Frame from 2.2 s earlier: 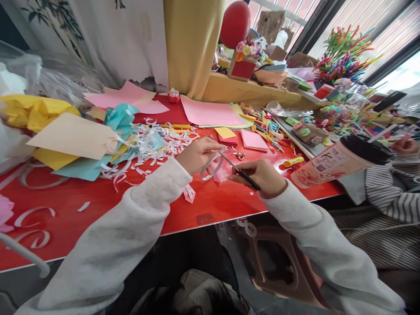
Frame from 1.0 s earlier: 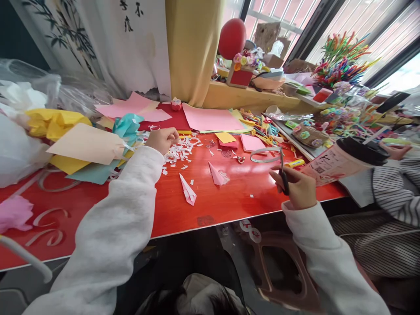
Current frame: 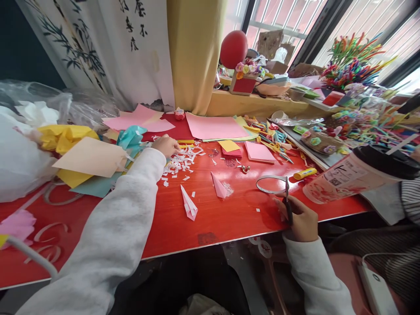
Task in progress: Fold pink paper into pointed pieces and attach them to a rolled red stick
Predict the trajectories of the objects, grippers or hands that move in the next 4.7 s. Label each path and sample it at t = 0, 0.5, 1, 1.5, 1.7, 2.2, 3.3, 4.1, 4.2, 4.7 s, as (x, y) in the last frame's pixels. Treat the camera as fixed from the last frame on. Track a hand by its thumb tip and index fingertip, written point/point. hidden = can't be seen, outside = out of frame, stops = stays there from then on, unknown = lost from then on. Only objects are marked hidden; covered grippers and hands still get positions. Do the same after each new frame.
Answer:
black-handled scissors: (287, 201) (287, 201) (286, 202) (286, 201) (284, 198) (265, 185) (257, 172) (259, 172) (254, 174) (235, 193)
thin roll of white tape: (272, 185) (271, 185) (271, 185) (271, 184) (269, 182) (254, 170) (300, 148) (342, 145) (342, 139) (348, 142)
left hand: (179, 150)/(179, 150) (179, 148)/(181, 147) (176, 150)/(176, 151) (177, 150)/(179, 151) (177, 150)/(179, 152) (175, 144)/(180, 135) (174, 144)/(175, 142) (203, 138)/(202, 122) (244, 165)/(239, 139) (255, 177)/(257, 186)
right hand: (274, 202)/(276, 194) (274, 202)/(276, 194) (274, 202)/(276, 194) (274, 202)/(276, 193) (272, 200)/(276, 189) (270, 183)/(270, 174) (299, 137)/(304, 136) (330, 123)/(334, 128) (321, 118)/(322, 124) (326, 115)/(322, 129)

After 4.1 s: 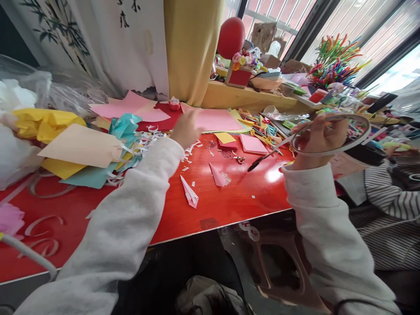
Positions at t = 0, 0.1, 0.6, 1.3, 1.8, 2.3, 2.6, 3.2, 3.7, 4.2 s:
black-handled scissors: (262, 158) (260, 160) (246, 176) (197, 161) hidden hidden hidden (197, 162) stops
thin roll of white tape: (331, 135) (333, 129) (338, 131) (281, 157) (250, 157) (239, 153) (239, 154) (231, 173) (230, 177) (241, 160)
left hand: (204, 128)/(202, 112) (245, 154)/(239, 130) (256, 164)/(258, 172) (202, 152)/(203, 151) (236, 175)/(241, 163) (243, 164)/(239, 164) (243, 164)/(239, 163) (237, 159)/(236, 158) (234, 159)/(235, 162) (225, 146)/(224, 151)
right hand: (323, 115)/(326, 120) (317, 109)/(316, 115) (321, 107)/(317, 120) (271, 156)/(273, 159) (241, 162)/(241, 166) (246, 159)/(244, 152) (239, 167)/(234, 174) (246, 166)/(240, 178) (240, 171)/(238, 186) (239, 171)/(233, 178)

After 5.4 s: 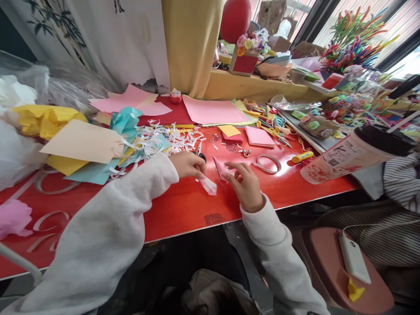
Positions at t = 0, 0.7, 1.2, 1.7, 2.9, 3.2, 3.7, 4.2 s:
pointed folded pink paper piece: (207, 185) (213, 186) (213, 186) (213, 186) (213, 186) (213, 186) (216, 189) (221, 178)
pointed folded pink paper piece: (221, 170) (221, 170) (219, 165) (217, 163) (223, 168) (225, 171) (238, 171) (241, 173)
left hand: (205, 178)/(204, 179) (215, 165)/(214, 164) (214, 154)/(212, 139) (224, 168)/(216, 170) (217, 144)/(219, 154) (214, 154)/(212, 157) (210, 189)/(208, 181) (213, 182)/(211, 177)
right hand: (220, 175)/(222, 167) (225, 171)/(225, 162) (223, 175)/(218, 178) (221, 176)/(218, 178) (226, 175)/(222, 177) (231, 173)/(224, 170) (241, 171)/(241, 166) (246, 172)/(241, 171)

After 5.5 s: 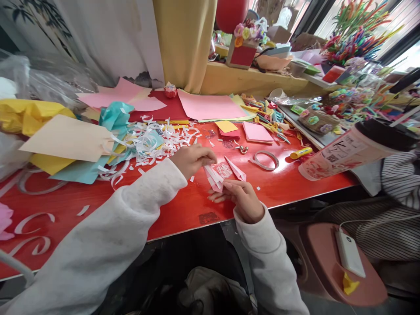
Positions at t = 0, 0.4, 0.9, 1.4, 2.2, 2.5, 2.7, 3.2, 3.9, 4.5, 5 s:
pointed folded pink paper piece: (214, 179) (220, 175) (222, 177) (221, 176) (221, 174) (220, 169) (219, 169) (217, 171) (215, 172) (215, 174) (216, 177)
left hand: (212, 161)/(214, 162) (215, 168)/(216, 166) (216, 180)/(217, 179) (214, 181)/(214, 179) (216, 178)/(215, 178) (216, 177)/(216, 175) (216, 177)/(215, 176) (215, 178)/(214, 179) (213, 178)/(213, 179) stops
right hand: (222, 182)/(214, 189) (220, 180)/(218, 186) (219, 183)/(215, 186) (218, 185)/(214, 185) (218, 184)/(213, 183) (220, 181)/(216, 179) (218, 183)/(215, 182) (216, 184)/(214, 183) (214, 184)/(213, 184) (214, 185)/(213, 185) (213, 187)/(212, 188)

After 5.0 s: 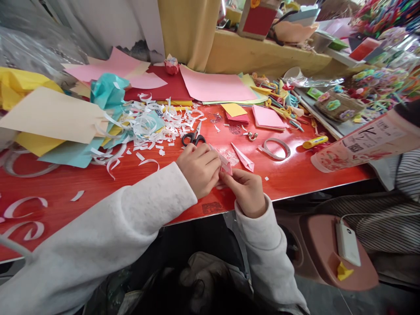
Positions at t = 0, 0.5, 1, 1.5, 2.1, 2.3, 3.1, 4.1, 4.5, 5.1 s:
pointed folded pink paper piece: (224, 164) (225, 162) (229, 167) (228, 166) (228, 168) (228, 168) (228, 166) (217, 161) (210, 169) (213, 174)
left hand: (221, 168)/(216, 169) (218, 167)/(216, 167) (219, 170)/(221, 166) (220, 168)/(221, 167) (220, 170)/(221, 168) (220, 169)/(222, 169) (223, 167)/(222, 166) (140, 111)/(145, 115) (203, 149)/(205, 149) (211, 168)/(214, 169)
right hand: (219, 175)/(218, 176) (223, 171)/(219, 174) (225, 170)/(220, 175) (226, 170)/(220, 174) (226, 170)/(220, 173) (225, 170)/(220, 173) (222, 168)/(223, 177) (223, 168)/(218, 171) (217, 176)/(214, 180) (219, 172)/(216, 175)

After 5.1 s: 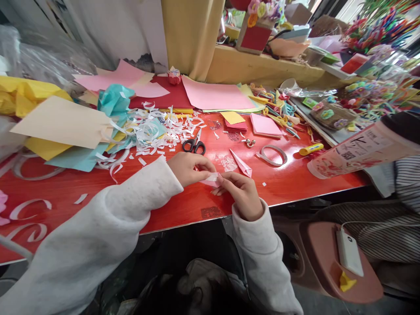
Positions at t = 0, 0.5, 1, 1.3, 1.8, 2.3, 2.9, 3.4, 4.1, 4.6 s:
pointed folded pink paper piece: (212, 179) (216, 177) (219, 177) (219, 178) (217, 175) (217, 180) (216, 181) (215, 183) (223, 172) (223, 173)
left hand: (210, 173)/(213, 175) (215, 168)/(218, 165) (219, 170)/(219, 168) (219, 171)/(218, 170) (220, 171)/(218, 168) (219, 173)/(216, 172) (216, 173)/(216, 174) (211, 180)/(214, 180) (220, 171)/(219, 169) (218, 172)/(220, 171)
right hand: (217, 177)/(214, 180) (221, 175)/(217, 176) (222, 177)/(219, 173) (221, 178)/(217, 172) (223, 177)/(217, 172) (223, 176)/(218, 175) (224, 177)/(219, 176) (231, 170)/(228, 160) (229, 171)/(218, 170) (228, 174)/(219, 169)

